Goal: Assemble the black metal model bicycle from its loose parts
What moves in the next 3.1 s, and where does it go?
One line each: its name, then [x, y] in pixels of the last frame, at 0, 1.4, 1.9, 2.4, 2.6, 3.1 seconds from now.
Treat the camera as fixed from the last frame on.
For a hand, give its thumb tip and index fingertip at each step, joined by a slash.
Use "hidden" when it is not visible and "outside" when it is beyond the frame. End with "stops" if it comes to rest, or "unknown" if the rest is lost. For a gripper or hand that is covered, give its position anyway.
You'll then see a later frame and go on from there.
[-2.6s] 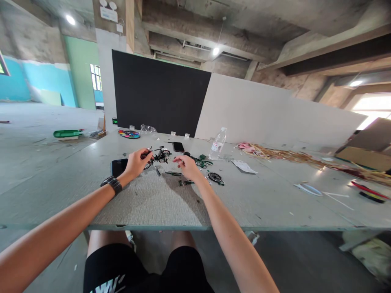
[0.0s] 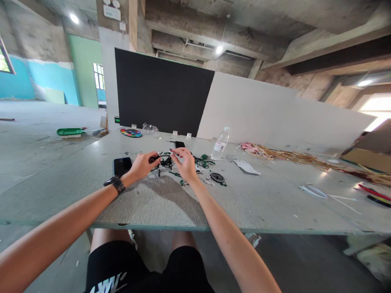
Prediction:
small red-handled screwdriver: [177, 154] [169, 159] [170, 160] [173, 159] stops
right hand: [171, 154]/[169, 151] [165, 158]/[160, 151] [168, 159]/[162, 155] [167, 156]/[163, 153] stops

